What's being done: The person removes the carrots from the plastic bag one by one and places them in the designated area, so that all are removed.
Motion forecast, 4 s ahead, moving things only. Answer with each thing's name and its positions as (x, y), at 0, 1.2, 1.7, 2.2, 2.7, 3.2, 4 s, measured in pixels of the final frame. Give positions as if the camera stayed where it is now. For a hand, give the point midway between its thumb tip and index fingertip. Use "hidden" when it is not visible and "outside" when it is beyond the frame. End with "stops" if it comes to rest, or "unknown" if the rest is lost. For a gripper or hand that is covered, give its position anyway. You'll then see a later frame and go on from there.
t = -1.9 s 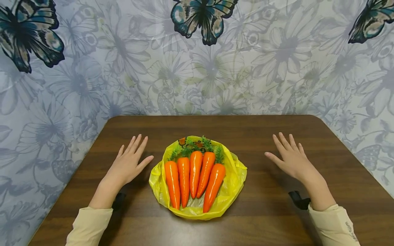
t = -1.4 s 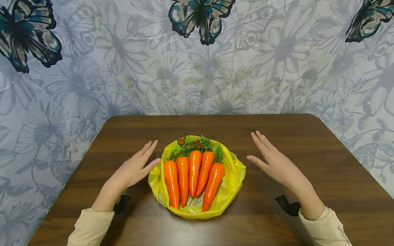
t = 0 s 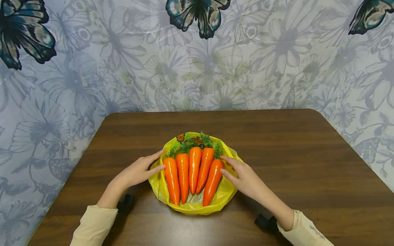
orange carrot with green top: (213, 180) (212, 181) (211, 178) (209, 179) (210, 179) (210, 176) (212, 172)
right hand: (220, 165) (216, 168) (212, 163) (208, 164) (209, 162) (210, 158) (214, 154)

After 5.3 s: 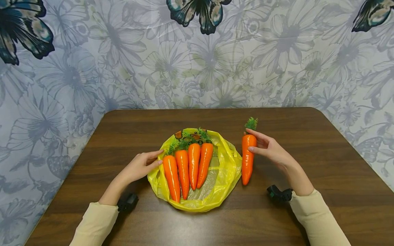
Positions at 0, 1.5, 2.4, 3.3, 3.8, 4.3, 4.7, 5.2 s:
right hand: (248, 139) (245, 146) (250, 137) (209, 149) (207, 151) stops

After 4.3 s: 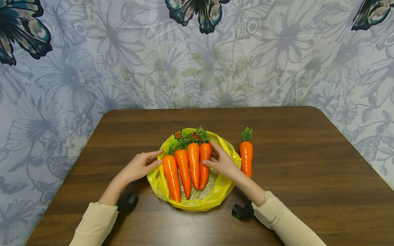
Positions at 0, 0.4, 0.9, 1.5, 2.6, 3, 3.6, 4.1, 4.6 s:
orange carrot with green top: (205, 164) (205, 164) (204, 164) (205, 164) (209, 158) (214, 154) (230, 150) (253, 150) (262, 154)
right hand: (206, 151) (205, 151) (205, 152) (205, 152) (210, 146) (216, 142) (232, 138) (257, 138) (266, 143)

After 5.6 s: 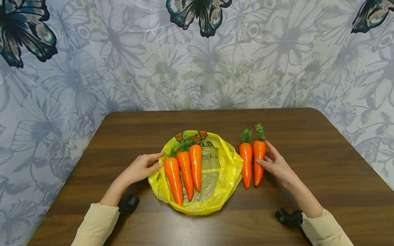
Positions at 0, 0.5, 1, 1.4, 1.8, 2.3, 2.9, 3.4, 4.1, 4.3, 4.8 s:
right hand: (262, 150) (261, 152) (262, 152) (264, 152) (267, 149) (267, 134) (219, 132) (201, 146) (196, 152) stops

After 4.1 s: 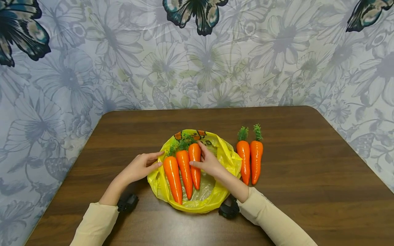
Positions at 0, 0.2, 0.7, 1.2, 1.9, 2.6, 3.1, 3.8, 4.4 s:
orange carrot with green top: (195, 165) (195, 165) (195, 165) (195, 165) (195, 164) (197, 162) (213, 157) (246, 150) (270, 148)
right hand: (194, 151) (193, 152) (192, 152) (192, 152) (192, 152) (194, 149) (210, 142) (243, 134) (268, 132)

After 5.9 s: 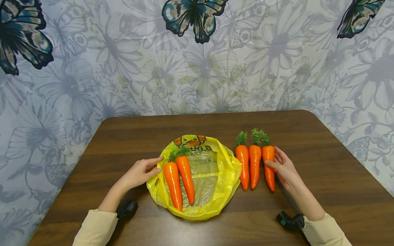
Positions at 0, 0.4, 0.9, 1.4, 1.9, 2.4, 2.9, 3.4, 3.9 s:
right hand: (272, 155) (271, 154) (273, 149) (239, 136) (200, 148) (185, 162) (182, 166) stops

